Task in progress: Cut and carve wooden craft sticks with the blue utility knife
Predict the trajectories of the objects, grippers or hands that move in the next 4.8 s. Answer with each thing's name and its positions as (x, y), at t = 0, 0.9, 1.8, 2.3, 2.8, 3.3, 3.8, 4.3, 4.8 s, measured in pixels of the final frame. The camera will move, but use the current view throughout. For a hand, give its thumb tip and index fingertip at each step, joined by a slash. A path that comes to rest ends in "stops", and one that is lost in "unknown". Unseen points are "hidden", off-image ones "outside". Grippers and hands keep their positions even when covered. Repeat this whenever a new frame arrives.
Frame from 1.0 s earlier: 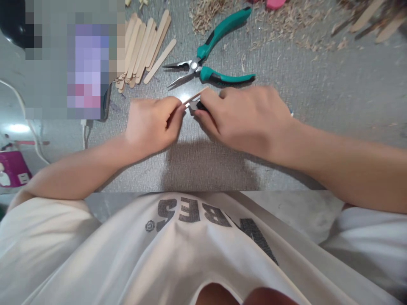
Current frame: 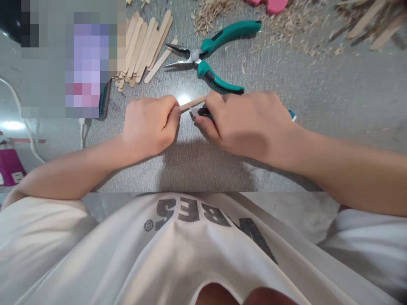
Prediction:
left hand: (178, 108)/(170, 121) (183, 111)/(171, 122) (194, 119)/(171, 127) (184, 117)/(172, 126) (182, 119)/(172, 125) (178, 118)/(173, 117) (178, 119)/(173, 117) (179, 119)/(174, 123) (179, 114)/(176, 117)
right hand: (197, 118)/(204, 109) (194, 118)/(206, 113) (194, 120)/(197, 103) (192, 121)/(195, 101) (193, 122)/(195, 102) (193, 121)/(194, 104) (190, 124)/(193, 103) (191, 122)/(193, 102) (191, 119)/(195, 101)

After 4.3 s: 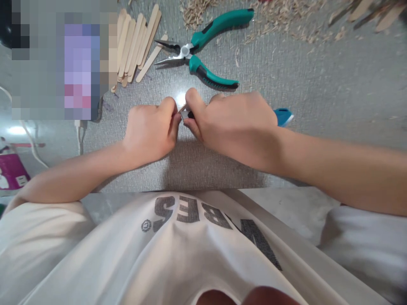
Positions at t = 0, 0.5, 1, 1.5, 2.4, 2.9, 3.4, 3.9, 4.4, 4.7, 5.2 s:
blue utility knife: (237, 115) (235, 112) (238, 109) (225, 113) (228, 127) (226, 127) (227, 130) (234, 140) (239, 148) (242, 150) (244, 143)
wooden craft stick: (182, 109) (183, 106) (186, 107) (180, 97) (162, 67) (190, 70) (198, 78) (199, 85) (200, 92) (199, 94) (198, 89)
left hand: (175, 117)/(170, 121) (174, 112)/(172, 116) (175, 110)/(172, 119) (169, 103)/(171, 108) (200, 82)/(177, 117) (210, 81)/(191, 122) (214, 87)/(196, 125) (200, 103)/(192, 126) (199, 113)/(192, 130) (199, 115)/(190, 130) (200, 107)/(188, 132)
right hand: (187, 120)/(189, 99) (186, 117)/(190, 98) (189, 119)/(193, 95) (194, 117)/(201, 96) (215, 75)/(203, 110) (193, 98)/(208, 117) (197, 103)/(215, 124) (198, 104)/(219, 126) (199, 110)/(221, 127) (199, 111)/(224, 128) (186, 107)/(214, 126)

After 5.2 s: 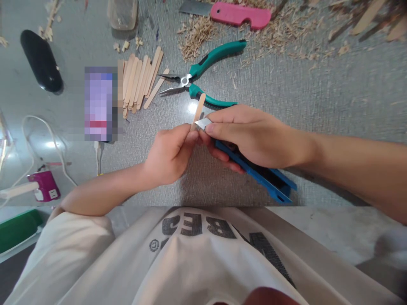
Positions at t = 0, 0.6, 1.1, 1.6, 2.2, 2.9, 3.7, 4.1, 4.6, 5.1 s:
blue utility knife: (245, 164) (242, 161) (236, 159) (238, 173) (228, 148) (228, 149) (236, 151) (232, 151) (235, 158) (231, 155)
wooden craft stick: (198, 114) (197, 114) (197, 113) (200, 119) (199, 114) (200, 114) (199, 112) (200, 113) (207, 117) (207, 115)
left hand: (201, 130)/(191, 152) (210, 127)/(196, 152) (208, 132)/(190, 155) (199, 140)/(188, 155) (213, 128)/(193, 154) (217, 134)/(192, 156) (212, 126)/(198, 150) (213, 128)/(198, 152) (206, 138)/(199, 157) (213, 135)/(198, 156)
right hand: (187, 130)/(215, 147) (190, 129)/(210, 146) (191, 130)/(210, 146) (201, 133)/(220, 152) (202, 131)/(222, 140) (194, 136)/(226, 141) (205, 125)/(212, 144) (203, 129)/(209, 146) (201, 132)/(218, 152) (196, 127)/(217, 148)

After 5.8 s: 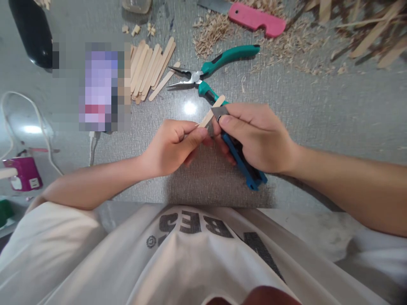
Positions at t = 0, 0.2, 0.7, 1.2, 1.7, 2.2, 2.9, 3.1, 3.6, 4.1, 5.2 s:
blue utility knife: (237, 150) (237, 152) (235, 157) (235, 151) (244, 136) (242, 136) (235, 151) (237, 157) (235, 156) (235, 153) (269, 134)
wooden craft stick: (211, 114) (211, 112) (214, 114) (211, 112) (212, 123) (209, 124) (209, 108) (211, 111) (214, 110) (214, 109) (208, 128)
left hand: (212, 132)/(206, 152) (212, 132)/(205, 151) (218, 136)/(202, 155) (215, 130)/(205, 150) (200, 135)/(209, 121) (203, 119)/(206, 103) (205, 115)/(194, 128) (204, 119)/(195, 131) (208, 121)/(197, 129) (210, 123)/(204, 119) (199, 134)/(191, 139)
right hand: (204, 118)/(220, 138) (205, 122)/(221, 143) (201, 125)/(223, 148) (204, 118)/(221, 140) (208, 112)/(228, 116) (208, 122)/(228, 117) (213, 111)/(216, 126) (201, 127)/(207, 137) (202, 128)/(205, 134) (202, 125)/(207, 135) (215, 137)/(223, 132)

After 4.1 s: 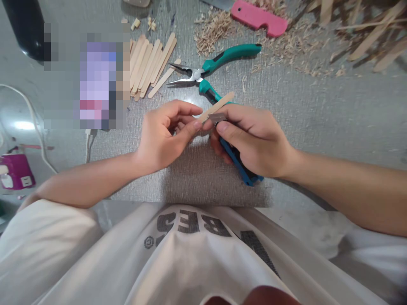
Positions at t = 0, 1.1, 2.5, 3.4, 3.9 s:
blue utility knife: (234, 152) (267, 134) (249, 134) (242, 135) (249, 133)
wooden craft stick: (214, 108) (207, 128) (213, 141) (208, 139) (207, 121)
left hand: (210, 122)/(203, 118) (198, 133)/(190, 138) (205, 129)/(206, 141) (202, 121)/(206, 132) (198, 105)/(197, 109)
right hand: (202, 124)/(206, 134) (214, 136)/(222, 132) (213, 137)/(242, 143) (207, 132)/(232, 143) (226, 101)/(237, 127)

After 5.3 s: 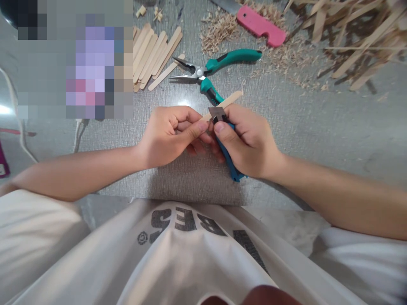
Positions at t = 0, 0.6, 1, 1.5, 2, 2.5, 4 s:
blue utility knife: (227, 147) (229, 146) (228, 147) (230, 145) (229, 148) (232, 150) (246, 129)
wooden craft stick: (221, 106) (217, 103) (215, 103) (219, 104) (214, 102) (208, 106) (210, 98)
left hand: (233, 121)/(205, 134) (218, 111)/(207, 126) (229, 115)/(204, 129) (222, 115)/(205, 128) (221, 112)/(203, 127) (203, 116)/(197, 129) (207, 106)/(193, 124)
right hand: (209, 120)/(216, 137) (208, 119)/(210, 130) (207, 122)/(212, 137) (208, 119)/(213, 125) (204, 125)/(211, 130) (203, 122)/(208, 128) (223, 104)/(215, 131)

